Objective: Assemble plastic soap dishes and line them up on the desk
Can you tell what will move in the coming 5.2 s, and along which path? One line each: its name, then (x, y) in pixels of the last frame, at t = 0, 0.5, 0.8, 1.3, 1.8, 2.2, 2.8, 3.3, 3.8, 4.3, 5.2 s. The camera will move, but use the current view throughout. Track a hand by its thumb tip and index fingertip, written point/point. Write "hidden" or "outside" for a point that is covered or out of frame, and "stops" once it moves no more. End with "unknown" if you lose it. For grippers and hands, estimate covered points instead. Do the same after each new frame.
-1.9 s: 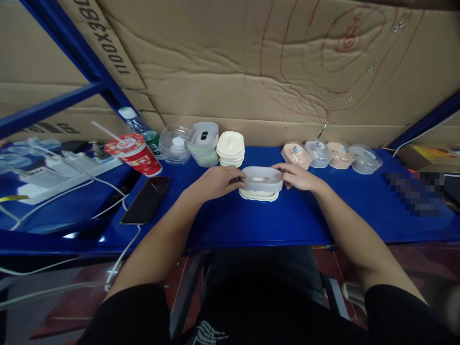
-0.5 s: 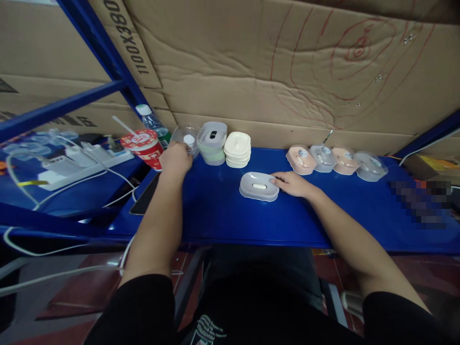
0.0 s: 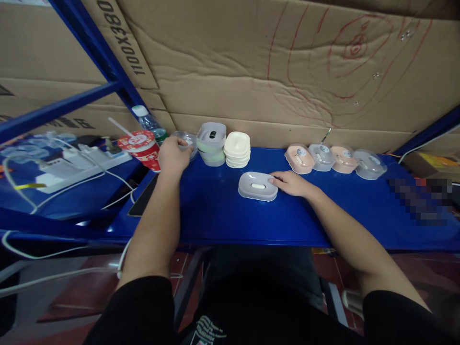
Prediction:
grey soap dish tray: (257, 186) (257, 186) (257, 186) (257, 186) (257, 186) (259, 188) (259, 183) (256, 181) (278, 164) (277, 158) (277, 158)
clear soap dish lid: (185, 142) (182, 133) (199, 116) (260, 158) (259, 179) (259, 183) (259, 179) (256, 178) (278, 161) (277, 155) (277, 155)
cream soap dish base: (237, 144) (237, 144) (237, 144) (237, 144) (237, 144) (237, 144) (237, 144) (237, 144) (237, 144) (237, 144) (264, 189)
left hand: (191, 149)/(185, 147) (184, 137)/(177, 137) (204, 134)/(188, 130) (243, 160)/(244, 149) (252, 171)/(250, 164) (253, 175)/(251, 174) (256, 180)/(251, 166) (255, 191)/(251, 162) (250, 186)/(250, 168) (241, 170)/(237, 150) (241, 189)/(250, 185)
right hand: (269, 179)/(265, 180) (269, 180)/(265, 180) (268, 176)/(268, 172) (267, 184)/(276, 145) (267, 199)/(263, 168) (266, 204)/(260, 172) (271, 197)/(263, 165) (264, 197)/(257, 168) (276, 176)/(279, 160) (266, 191)/(262, 171) (286, 167)/(277, 163)

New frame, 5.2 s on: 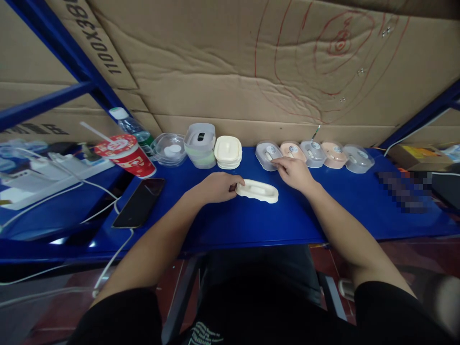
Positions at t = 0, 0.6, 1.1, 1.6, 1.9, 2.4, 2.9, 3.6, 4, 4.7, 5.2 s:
grey soap dish tray: (200, 136) (201, 135) (205, 130) (235, 152) (254, 165) (255, 183) (252, 191) stops
clear soap dish lid: (170, 148) (170, 148) (170, 148) (170, 148) (170, 148) (170, 148) (170, 148) (170, 145) (170, 146) (248, 154) (254, 184)
left hand: (234, 191)/(243, 186) (214, 157)/(209, 139) (204, 151)/(203, 146) (223, 160)/(211, 142) (240, 172)/(235, 154) (244, 174)/(243, 179) (242, 179)/(244, 173) (179, 158)/(177, 152) (180, 154)/(175, 151) (228, 158)/(226, 154) (243, 171)/(241, 172)
right hand: (279, 166)/(269, 162) (265, 180)/(257, 174) (264, 180)/(257, 176) (264, 176)/(262, 154) (287, 165)/(277, 175) (270, 178)/(284, 192) (267, 190)/(279, 197) (263, 186)/(276, 195) (263, 186)/(276, 195) (263, 183)/(269, 146) (256, 199)/(251, 168)

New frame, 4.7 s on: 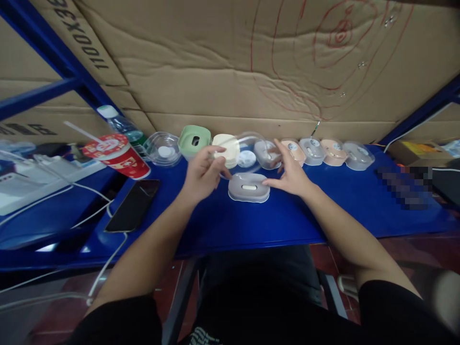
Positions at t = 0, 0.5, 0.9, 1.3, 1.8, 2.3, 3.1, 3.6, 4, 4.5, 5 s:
grey soap dish tray: (249, 188) (249, 188) (253, 194) (254, 194) (250, 184) (249, 187) (269, 186) (312, 184) (346, 182) stops
clear soap dish lid: (246, 152) (251, 184) (253, 190) (253, 190) (250, 180) (248, 184) (267, 182) (311, 181) (347, 179) stops
cream soap dish base: (225, 148) (225, 148) (225, 148) (225, 148) (225, 148) (225, 148) (225, 148) (225, 148) (225, 148) (224, 147) (237, 156)
left hand: (225, 157)/(223, 153) (241, 170)/(239, 172) (245, 179)/(239, 182) (246, 183)/(241, 184) (248, 184)/(241, 167) (246, 199)/(246, 167) (245, 193)/(244, 173) (244, 193)/(245, 176) (234, 175)/(231, 160) (224, 167)/(222, 157) (223, 158)/(219, 159)
right hand: (261, 183)/(268, 144) (255, 199)/(249, 167) (261, 204)/(252, 175) (265, 206)/(251, 175) (256, 200)/(252, 167) (260, 203)/(253, 166) (267, 192)/(264, 165) (308, 175)/(306, 166) (284, 164)/(283, 162) (304, 139)/(299, 150) unknown

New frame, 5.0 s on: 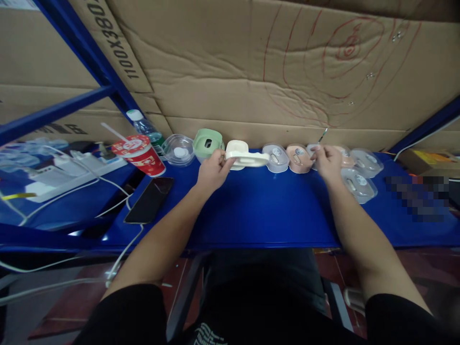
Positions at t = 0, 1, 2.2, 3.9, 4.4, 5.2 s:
cream soap dish base: (248, 158) (252, 194) (252, 194) hidden hidden hidden
green soap dish tray: (208, 143) (207, 141) (254, 181) (255, 187) stops
clear soap dish lid: (179, 149) (179, 149) (179, 149) hidden (255, 181) (257, 185)
left hand: (233, 160)/(229, 161) (211, 159)/(205, 151) (240, 174)/(229, 187) unknown

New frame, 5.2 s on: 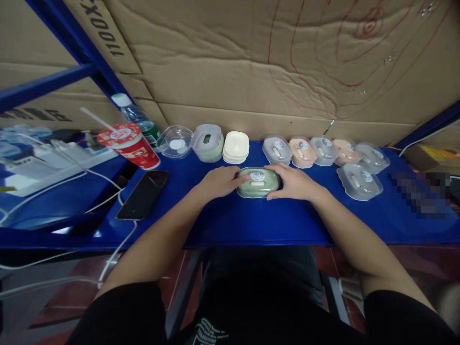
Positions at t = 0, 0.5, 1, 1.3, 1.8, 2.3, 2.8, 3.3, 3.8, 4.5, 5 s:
green soap dish tray: (258, 185) (260, 186) (274, 183) (302, 185) (338, 188) stops
clear soap dish lid: (258, 180) (260, 182) (274, 179) (303, 182) (340, 183) stops
cream soap dish base: (236, 145) (236, 145) (236, 145) (236, 145) (236, 145) (236, 145) (236, 147) (256, 178) (251, 179) (250, 187) hidden
grey soap dish tray: (207, 139) (207, 139) (207, 139) (207, 139) (207, 139) (207, 139) (207, 139) (207, 139) (207, 137) (249, 162) (249, 181)
left hand: (249, 176)/(240, 181) (249, 169)/(243, 181) (252, 176)/(250, 168) (252, 181)/(250, 172) (242, 169)/(240, 161) (215, 153)/(210, 143) (235, 163)/(242, 156) (251, 192)/(241, 185) (212, 154)/(209, 148) (235, 156)/(224, 165) (241, 174)/(225, 183)
right hand: (266, 200)/(263, 168) (270, 201)/(269, 170) (271, 209)/(261, 179) (300, 203)/(296, 178) (269, 199)/(265, 184) (259, 185)/(257, 181) (258, 184)/(256, 180) (270, 171)/(267, 168) (259, 190)/(258, 185) (264, 173)/(269, 160) (261, 177)/(272, 187)

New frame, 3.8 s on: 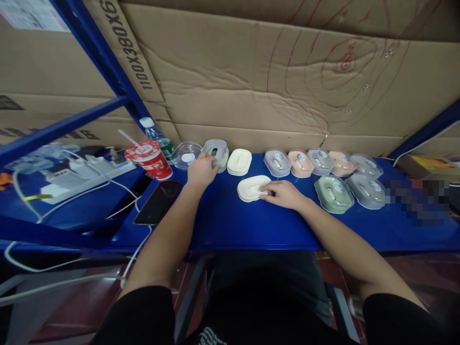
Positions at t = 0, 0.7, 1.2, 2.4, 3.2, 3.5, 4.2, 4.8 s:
grey soap dish tray: (215, 151) (252, 172) (252, 189) (252, 191) (252, 191) (255, 191) (255, 191) (261, 188)
clear soap dish lid: (187, 155) (187, 155) (187, 155) (224, 146) (253, 186) (255, 185) (256, 186) (261, 184)
left hand: (219, 166)/(216, 161) (239, 167)/(230, 175) (244, 183)/(230, 192) (216, 149)/(210, 146) (246, 178)/(236, 189) (247, 178)/(243, 183) (247, 183)/(245, 182) (248, 178)/(246, 178)
right hand: (261, 197)/(260, 193) (265, 181)/(270, 170) (263, 186)/(274, 195) (267, 179)/(271, 167) (258, 198)/(258, 175) (260, 196)/(260, 173) (263, 202)/(259, 174) (262, 198)/(265, 175)

